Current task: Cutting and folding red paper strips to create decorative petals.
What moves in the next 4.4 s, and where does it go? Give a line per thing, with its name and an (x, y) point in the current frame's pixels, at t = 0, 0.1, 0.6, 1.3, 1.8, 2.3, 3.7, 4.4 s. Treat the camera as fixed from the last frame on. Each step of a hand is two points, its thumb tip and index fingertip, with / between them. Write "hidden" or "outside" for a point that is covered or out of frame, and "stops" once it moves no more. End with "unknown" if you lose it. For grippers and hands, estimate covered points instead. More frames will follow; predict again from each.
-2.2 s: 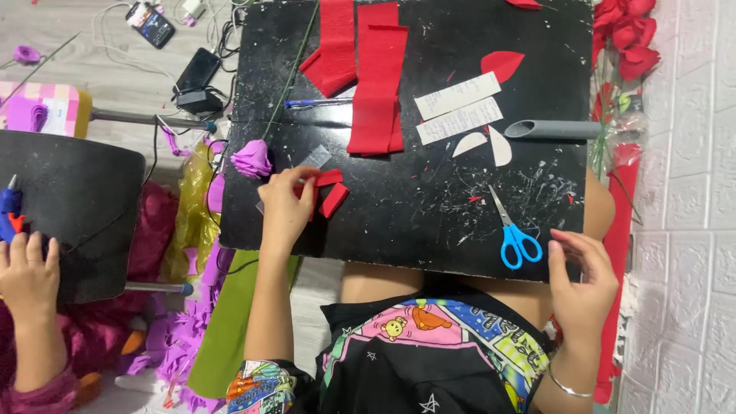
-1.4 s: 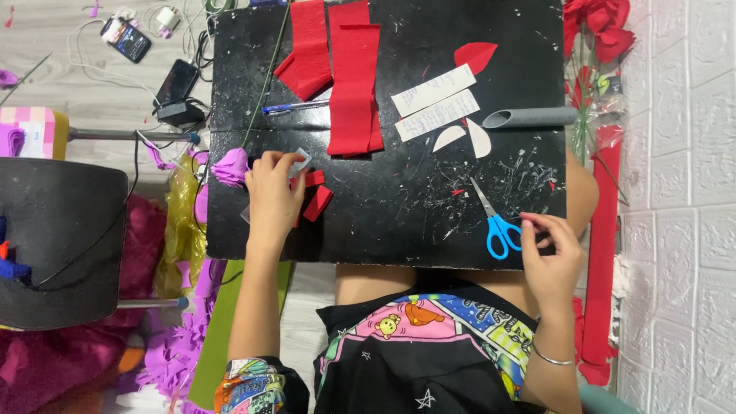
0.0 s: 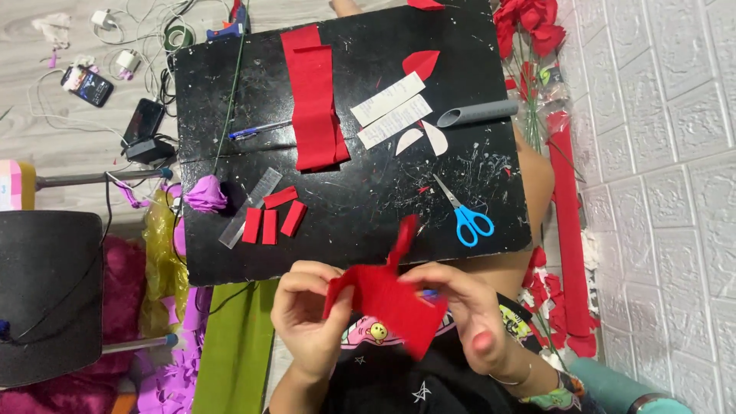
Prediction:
long red paper strip: (389, 297) (396, 277) (446, 383) (441, 249) (432, 248) (417, 249) (407, 254) (349, 264)
left hand: (350, 293)/(330, 290) (361, 292)/(341, 291) (427, 411)/(462, 340) (343, 275)/(356, 272) (335, 237)/(347, 249) (313, 232)/(327, 251) (287, 228)/(294, 253) (295, 239)/(302, 272)
right hand: (486, 339)/(408, 279) (461, 335)/(414, 280) (484, 369)/(464, 367) (555, 239)/(535, 235) (527, 230)/(519, 230) (516, 213)/(501, 228) (544, 208)/(536, 241) (442, 249)/(462, 213)

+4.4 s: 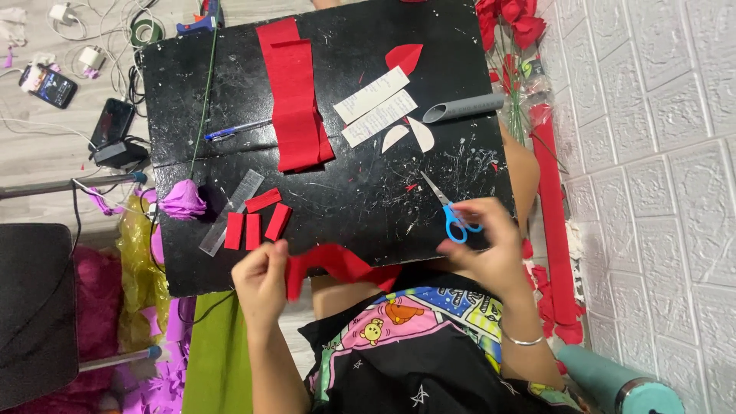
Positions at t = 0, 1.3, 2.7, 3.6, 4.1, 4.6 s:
long red paper strip: (339, 263) (358, 269) (385, 246) (373, 272) (378, 269) (371, 278)
left hand: (281, 240)/(289, 274) (214, 291)/(240, 308) (190, 256)/(196, 268) (181, 316)/(197, 332) (188, 308)/(197, 327) (388, 312)/(365, 231)
right hand: (434, 243)/(453, 206) (462, 227)/(452, 222) (568, 174)/(569, 196) (539, 175)/(543, 194) (551, 176)/(546, 183) (393, 259)/(397, 256)

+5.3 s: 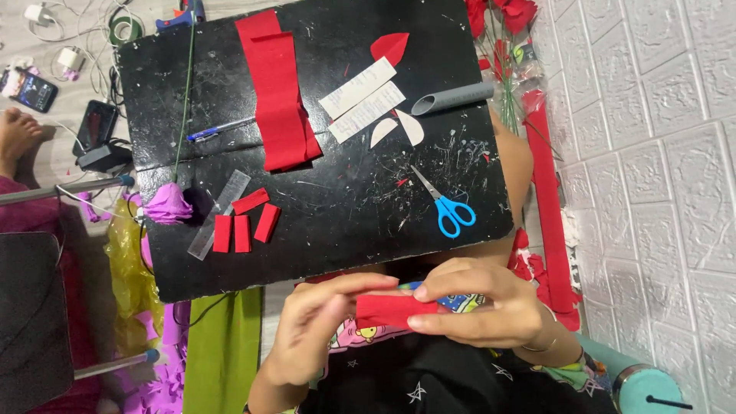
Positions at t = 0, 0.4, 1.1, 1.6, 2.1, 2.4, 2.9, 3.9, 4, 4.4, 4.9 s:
long red paper strip: (391, 310) (395, 308) (393, 298) (387, 293) (389, 282) (397, 291) (392, 292) (385, 275) (384, 275) (394, 280) (389, 276)
left hand: (347, 305)/(388, 285) (379, 310)/(387, 291) (377, 304)/(382, 281) (350, 306)/(375, 255) (373, 289)/(375, 241) (385, 301)/(391, 272) (384, 294)/(392, 280) (380, 278)/(382, 235) (377, 270)/(382, 237) (390, 300)/(386, 246) (378, 309)/(382, 254)
right hand: (425, 327)/(420, 321) (446, 313)/(417, 299) (427, 309)/(423, 291) (421, 311)/(416, 303) (422, 309)/(414, 299) (422, 307)/(424, 290) (421, 300)/(419, 286) (407, 282)/(403, 285) (407, 276)/(397, 282) (418, 292)/(420, 274) (422, 271)/(415, 276)

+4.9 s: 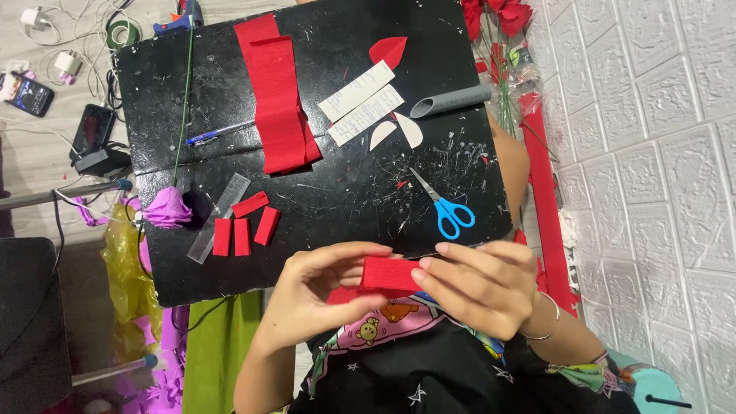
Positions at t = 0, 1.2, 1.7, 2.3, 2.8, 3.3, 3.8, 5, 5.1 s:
long red paper strip: (389, 275) (388, 271) (387, 280) (445, 219) (424, 225) (415, 210) (429, 166) (423, 190) (422, 190)
blue-handled scissors: (444, 207) (444, 207) (444, 207) (444, 207) (444, 207) (444, 207) (458, 218) (373, 279) (373, 279)
left hand: (378, 308)/(382, 254) (376, 277)/(380, 235) (384, 289)/(386, 261) (444, 245)/(444, 212) (417, 241)/(419, 206) (381, 242)/(384, 215) (481, 137)/(475, 132) (342, 237)/(337, 229) (343, 239)/(338, 231)
right hand: (422, 270)/(415, 275) (409, 281)/(407, 277) (424, 286)/(417, 275) (419, 236)/(481, 192) (407, 232)/(419, 192) (417, 276)/(474, 159) (466, 236)/(473, 218) (373, 296)/(361, 289) (371, 298)/(361, 287)

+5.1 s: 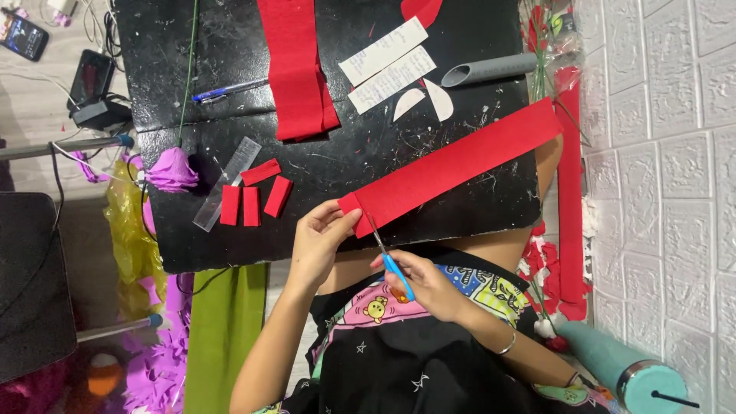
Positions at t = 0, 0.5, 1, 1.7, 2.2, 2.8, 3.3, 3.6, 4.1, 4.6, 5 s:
long red paper strip: (449, 168) (450, 169) (452, 167) (453, 173) (458, 169) (458, 169) (434, 176) (281, 320) (381, 285) (385, 293) (388, 293)
blue-handled scissors: (388, 260) (387, 259) (384, 257) (382, 255) (377, 254) (468, 229) (477, 233) (455, 211) (473, 209) stops
small folded red paper piece: hidden hidden hidden hidden (345, 226) (288, 212) (282, 216) stops
left hand: (359, 215)/(353, 205) (357, 217)/(351, 208) (356, 217)/(351, 207) (364, 232)/(358, 219) (350, 230)/(337, 209) (308, 217)/(299, 203) (347, 228)/(343, 219) outside/(192, 386) (363, 334)/(388, 324) (358, 322)/(383, 295) (388, 319)/(389, 298)
right hand: (385, 280)/(375, 266) (385, 277)/(374, 265) (380, 279)/(375, 267) (378, 273)/(371, 257) (370, 275)/(366, 262) (466, 256)/(476, 217) (492, 253)/(490, 231) (477, 222)/(468, 205) (430, 336)/(416, 329) (437, 331)/(418, 317) (426, 332)/(431, 286)

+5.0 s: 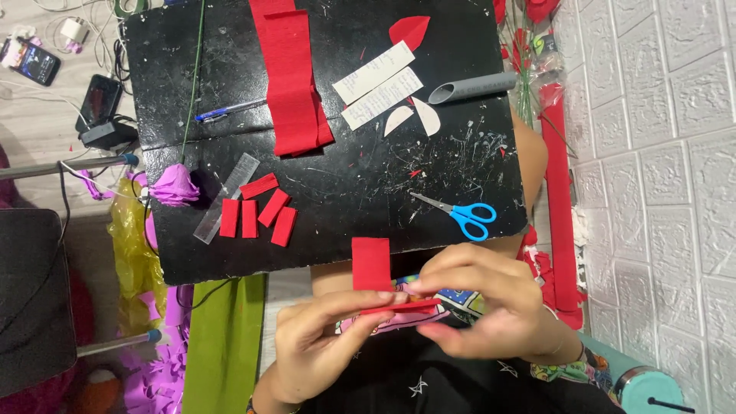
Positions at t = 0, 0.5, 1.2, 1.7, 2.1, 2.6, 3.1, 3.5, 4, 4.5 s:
long red paper strip: (382, 293) (377, 281) (386, 303) (386, 297) (399, 292) stops
left hand: (382, 318)/(383, 297) (390, 313)/(394, 295) (361, 318)/(373, 263) (377, 310)/(371, 253) (384, 303)/(379, 272) (375, 302)/(384, 277) (383, 298)/(382, 251) (392, 311)/(385, 271) (384, 301)/(399, 277) (388, 307)/(395, 272)
right hand: (418, 329)/(421, 283) (412, 310)/(413, 294) (424, 315)/(416, 301) (420, 305)/(412, 303) (419, 300)/(421, 286) (432, 299)/(423, 284) (426, 299)/(419, 296) (419, 307)/(424, 299) (431, 300)/(423, 287) (427, 300)/(418, 295)

